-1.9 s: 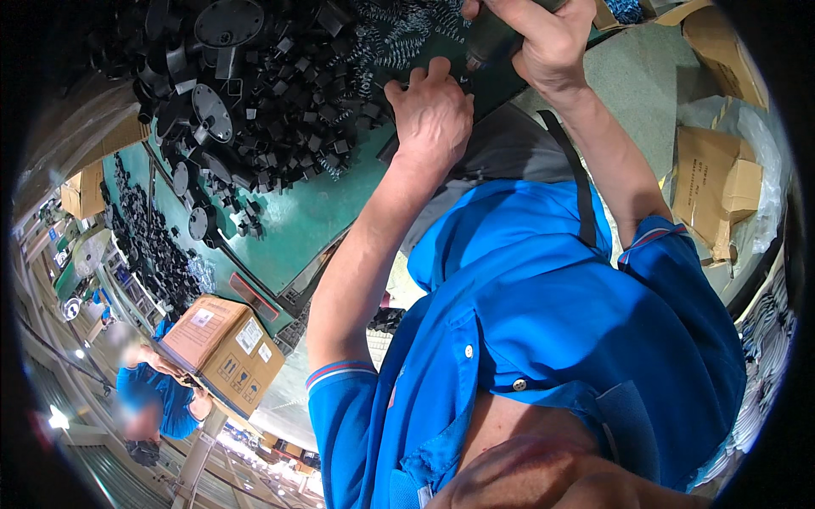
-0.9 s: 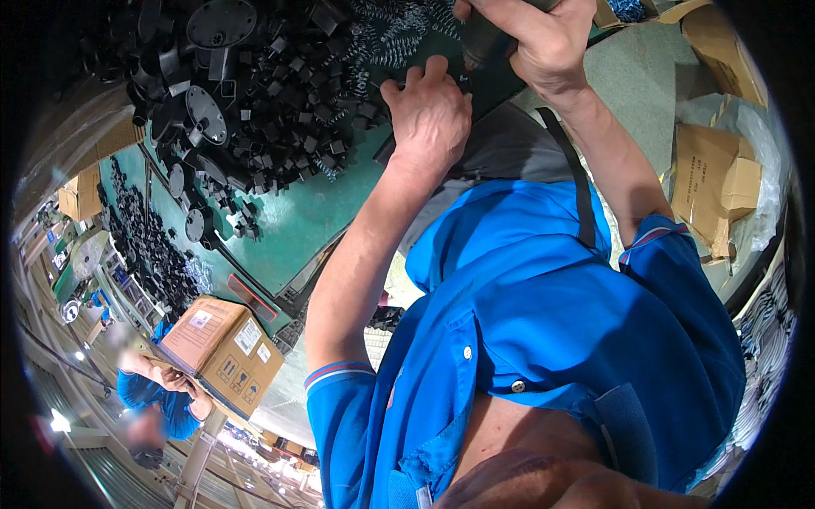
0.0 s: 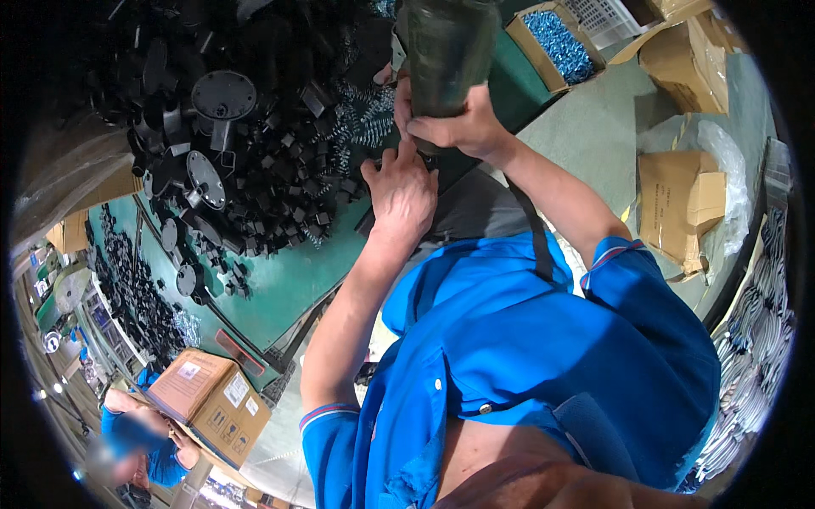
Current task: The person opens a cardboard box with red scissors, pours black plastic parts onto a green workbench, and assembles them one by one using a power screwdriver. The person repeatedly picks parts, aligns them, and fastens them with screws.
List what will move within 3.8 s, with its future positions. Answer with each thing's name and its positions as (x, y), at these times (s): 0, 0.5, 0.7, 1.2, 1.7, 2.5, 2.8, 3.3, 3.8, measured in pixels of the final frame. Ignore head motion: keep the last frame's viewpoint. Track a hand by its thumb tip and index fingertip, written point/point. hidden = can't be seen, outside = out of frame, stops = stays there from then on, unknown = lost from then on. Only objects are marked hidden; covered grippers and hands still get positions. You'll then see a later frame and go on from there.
dark green power screwdriver: (446, 57) (517, 82) (516, 78) (466, 92) (484, 114) stops
black plastic oval joint: (401, 197) (414, 194) (346, 278) (348, 399) (378, 405) (353, 380) (357, 387) (363, 375) (351, 372)
left hand: (432, 173)/(414, 160) (431, 199)/(406, 163) (354, 279)/(326, 255) (330, 391)/(330, 393) (362, 402)/(361, 402) (343, 385)/(344, 388) (343, 391)/(340, 392) (354, 378)/(354, 381) (343, 371)/(342, 375)
right hand: (402, 131)/(396, 105) (509, 93)/(533, 73) (513, 102)/(542, 86) (467, 117)/(487, 69) (568, 31)/(561, 12) outside outside outside (534, 29)/(532, 16)

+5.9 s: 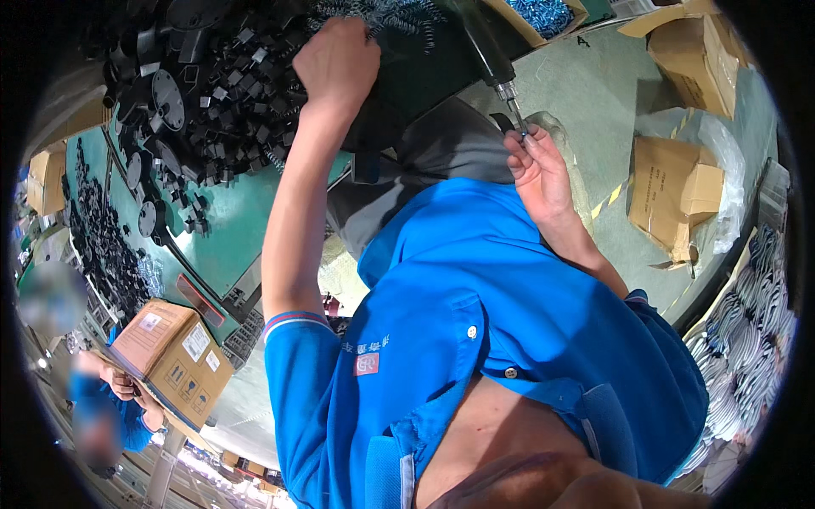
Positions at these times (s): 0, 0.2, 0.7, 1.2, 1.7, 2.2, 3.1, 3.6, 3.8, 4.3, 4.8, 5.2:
black plastic oval joint: (377, 125) (377, 125) (377, 125) (377, 125) (377, 125) (377, 125) (387, 121) (383, 120) (387, 117) (386, 114) (409, 118) (394, 76)
small black plastic cap: hidden hidden hidden hidden (317, 74) (373, 130) (415, 82) (407, 82) (413, 76) (406, 74) hidden hidden
small metal coil spring: hidden (332, 58) (358, 71) (361, 87) (361, 87) (361, 87) (391, 86) (392, 86) (399, 82) hidden hidden hidden
left hand: (367, 39)/(355, 31) (338, 67)/(331, 57) (367, 79)/(354, 67) (306, 62)/(293, 46) (327, 83)/(310, 52) (383, 146)/(319, 91) (400, 121)/(365, 98) (400, 124)/(374, 101) (399, 123)/(375, 102) (356, 92)/(371, 92) (388, 75)/(394, 67) (378, 51)/(371, 33)
right hand: (532, 141)/(530, 130) (536, 143)/(531, 128) (538, 136)/(531, 122) (562, 118)/(552, 104) (419, 70)/(405, 50) (391, 142)/(368, 117) (423, 93)/(410, 73) (405, 86)/(408, 76) (409, 80)/(413, 69) (405, 78)/(410, 61) (414, 75)/(425, 63) (418, 66)/(425, 45)

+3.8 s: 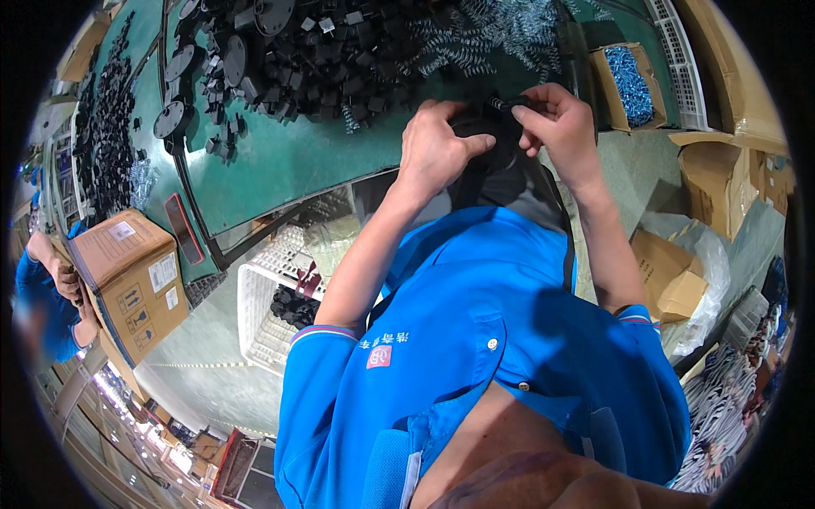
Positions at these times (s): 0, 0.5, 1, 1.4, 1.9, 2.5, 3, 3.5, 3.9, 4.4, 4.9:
black plastic oval joint: (479, 130) (489, 128) (496, 139) (500, 97) (431, 129) (431, 129) (431, 129) (431, 129) (431, 129) (452, 118) (485, 130)
left hand: (482, 139)/(465, 111) (464, 94)/(470, 101) (488, 92)/(489, 87) (485, 67)/(485, 48) unknown
right hand: (516, 108)/(519, 100) (508, 104)/(517, 91) (508, 104)/(521, 98) (514, 98)/(528, 82) unknown

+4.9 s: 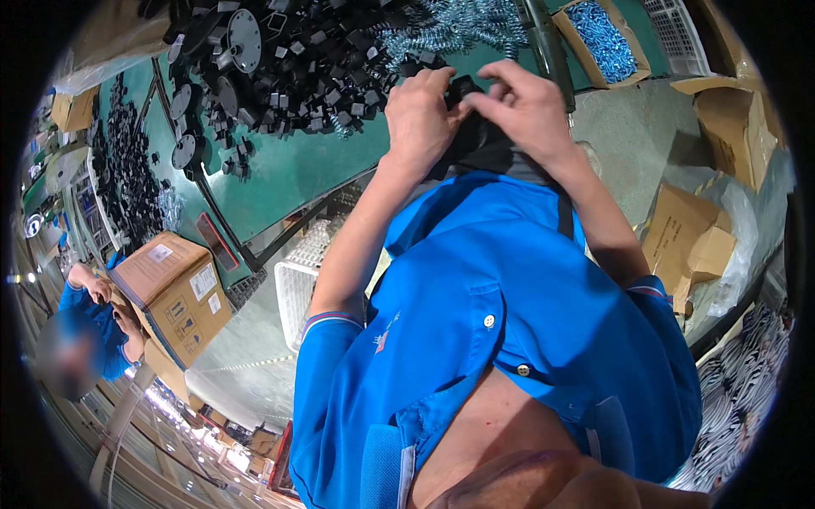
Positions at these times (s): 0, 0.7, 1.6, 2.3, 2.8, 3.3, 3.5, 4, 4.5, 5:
dark green power screwdriver: (548, 48) (548, 48) (548, 48) (548, 48) (548, 48) (548, 48) (546, 59) (617, 28) (501, 21) (502, 14)
black plastic oval joint: (463, 112) (472, 131) (481, 167) (470, 159) (450, 118) (442, 113) stops
small black plastic cap: hidden (470, 88) (463, 120) (475, 116) (461, 94) hidden hidden hidden hidden hidden
small blue screw: (573, 155) (573, 155) (573, 155) (573, 155) (573, 155) (573, 155) (564, 145) (527, 107) (448, 98) (445, 95)
left hand: (464, 102)/(450, 70) (456, 97)/(467, 97) (450, 133)/(477, 115) (455, 133)/(460, 111) (463, 110)/(449, 83) (467, 112)/(461, 85) (466, 113)/(458, 87) (471, 107)/(464, 84) stops
right hand: (476, 100)/(489, 79) (474, 90)/(487, 78) (473, 133)/(468, 103) (481, 130)/(481, 106) (478, 101)/(467, 86) (554, 76)/(583, 41) (533, 82)/(581, 28) (615, 57)/outside (490, 8)/outside (473, 20)/outside

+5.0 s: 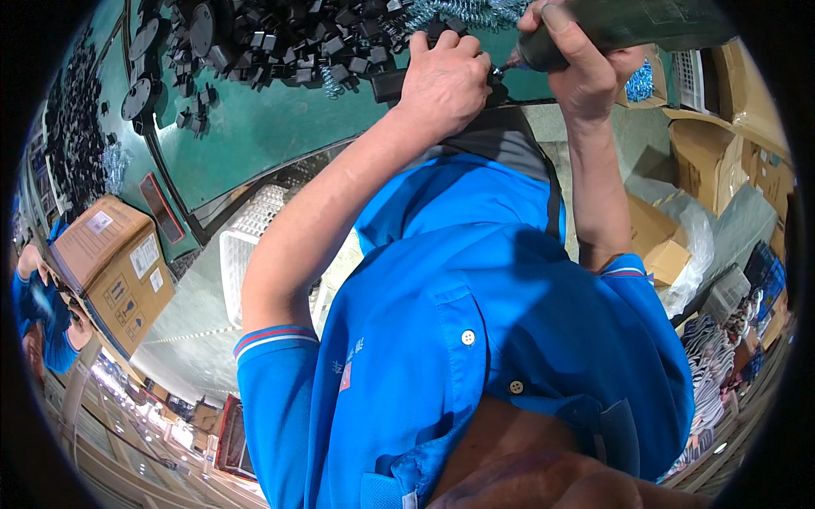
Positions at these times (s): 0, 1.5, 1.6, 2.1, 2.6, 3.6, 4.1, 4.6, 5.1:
dark green power screwdriver: (618, 23) (590, 34) stops
black plastic oval joint: (443, 84) (256, 240) (260, 274) hidden hidden hidden hidden hidden hidden
black plastic oval joint: hidden hidden hidden outside (442, 77) (461, 94) (475, 85) stops
small blue screw: hidden hidden hidden hidden hidden hidden (633, 62) (554, 139) (544, 128)
left hand: (482, 90)/(477, 67) (263, 240)/(246, 223) (261, 259)/(237, 242) unknown
right hand: (560, 7)/outside (600, 40)/(613, 31) (622, 54)/(632, 50) (624, 60)/(633, 67) (624, 56)/(628, 59) (641, 55)/(642, 57) (634, 61)/(638, 52) (548, 141)/(557, 130) (538, 133)/(554, 117)

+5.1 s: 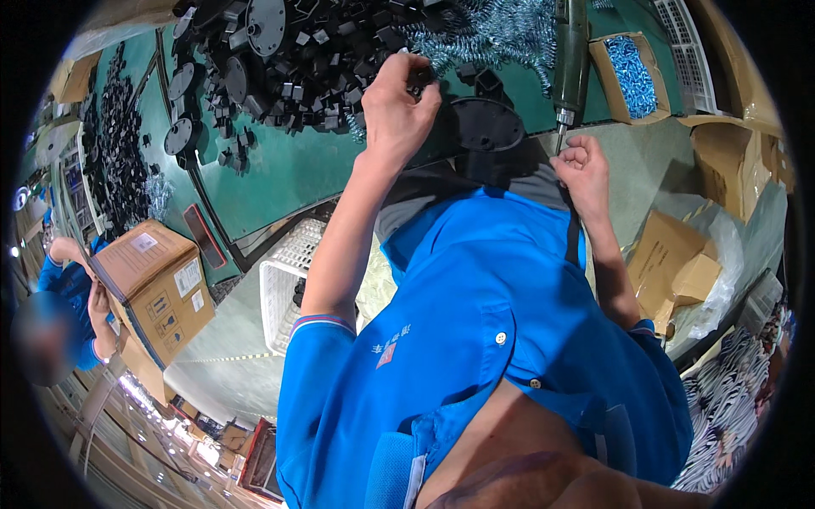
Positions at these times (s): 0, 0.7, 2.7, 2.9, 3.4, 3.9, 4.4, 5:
black plastic oval joint: (484, 125) (484, 125) (484, 125) (484, 125) (484, 125) (494, 124) (490, 118) (482, 156)
small black plastic cap: (418, 81) hidden (476, 146) (474, 147) (485, 150) (507, 74) (506, 82) (483, 111)
small metal coil spring: hidden (497, 38) (482, 79) (482, 79) (482, 79) (490, 80) hidden hidden
left hand: (431, 85)/(428, 64) (484, 36)/(484, 34) (493, 157)/(482, 133) (489, 155)/(483, 133) (477, 162)/(472, 142) (491, 123)/(459, 87) (503, 121)/(491, 90) (465, 124)/(472, 96)
right hand: (552, 160)/(566, 144) (549, 160)/(561, 144) (554, 158)/(560, 147) (573, 150)/(589, 131) (494, 166)/(487, 139) (509, 82)/(512, 64) (503, 84)/(510, 70) (488, 122)/(491, 100)

